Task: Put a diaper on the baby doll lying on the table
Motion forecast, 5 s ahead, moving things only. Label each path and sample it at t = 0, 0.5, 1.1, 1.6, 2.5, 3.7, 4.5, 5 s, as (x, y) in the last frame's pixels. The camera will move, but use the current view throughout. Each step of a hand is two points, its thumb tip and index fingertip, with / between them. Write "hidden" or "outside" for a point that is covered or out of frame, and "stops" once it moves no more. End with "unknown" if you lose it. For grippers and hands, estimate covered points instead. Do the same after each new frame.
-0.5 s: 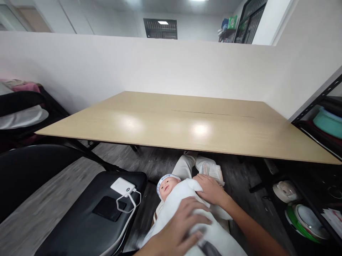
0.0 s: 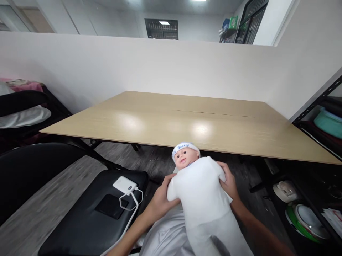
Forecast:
baby doll in white outfit: (206, 206) (207, 166) (203, 154) (202, 135) (201, 119) (201, 113) stops
white diaper with orange print: (210, 177) (210, 177) (210, 177) (210, 177) (210, 177) (210, 177) (212, 188) (215, 184)
left hand: (181, 198)/(176, 176) (187, 150)/(188, 139) (183, 139)/(178, 135) (185, 125)/(179, 123) (183, 114)/(181, 110) (192, 112)/(190, 115) (217, 190)/(210, 191) (214, 193)/(209, 187)
right hand: (214, 175)/(213, 165) (227, 149)/(224, 143) (223, 141)/(224, 137) (219, 128)/(219, 125) (218, 117)/(220, 116) (219, 111)/(219, 106) (219, 190)/(219, 189) (215, 191)/(218, 183)

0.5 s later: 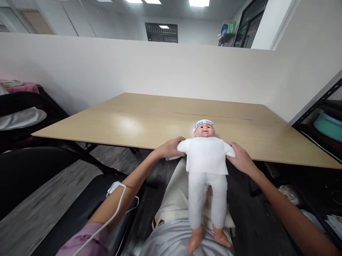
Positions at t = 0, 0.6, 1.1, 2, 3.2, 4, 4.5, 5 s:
baby doll in white outfit: (207, 171) (203, 159) (201, 138) (201, 122) (200, 115) stops
white diaper with orange print: (210, 182) (210, 182) (210, 182) (210, 182) (210, 182) (213, 194) (216, 191) (204, 172)
left hand: (186, 154)/(188, 143) (182, 142)/(177, 138) (184, 128)/(178, 126) (182, 117)/(180, 113) (191, 115)/(190, 118) (218, 196)/(210, 197) (215, 202)/(210, 194) (200, 174)/(196, 171)
right hand: (227, 153)/(224, 147) (223, 145)/(224, 140) (219, 131)/(219, 128) (218, 120)/(220, 118) (219, 113)/(219, 109) (220, 196)/(220, 195) (216, 199)/(219, 189) (206, 178)/(205, 173)

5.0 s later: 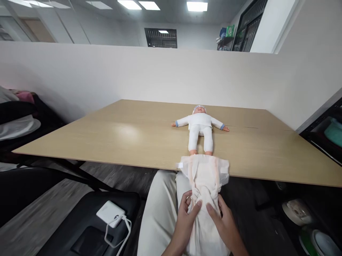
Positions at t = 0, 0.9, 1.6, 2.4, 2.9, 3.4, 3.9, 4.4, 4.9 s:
baby doll in white outfit: (200, 126) (200, 126) (200, 126) (200, 126) (199, 119) (198, 116) (197, 117) (198, 122) (198, 124)
white diaper with orange print: (205, 196) (204, 195) (200, 172) (199, 175) (202, 168) (200, 154) (199, 143) stops
left hand: (201, 201)/(196, 193) (202, 205)/(196, 196) (185, 154)/(195, 144) (208, 155)/(213, 153) (209, 124)/(213, 117) (207, 116)/(211, 108) (207, 117)/(210, 109) (205, 132)/(207, 124) (187, 150)/(191, 140)
right hand: (207, 205)/(206, 195) (199, 179)/(199, 165) (198, 180)/(196, 165) (198, 179)/(196, 164) (197, 158)/(194, 147) unknown

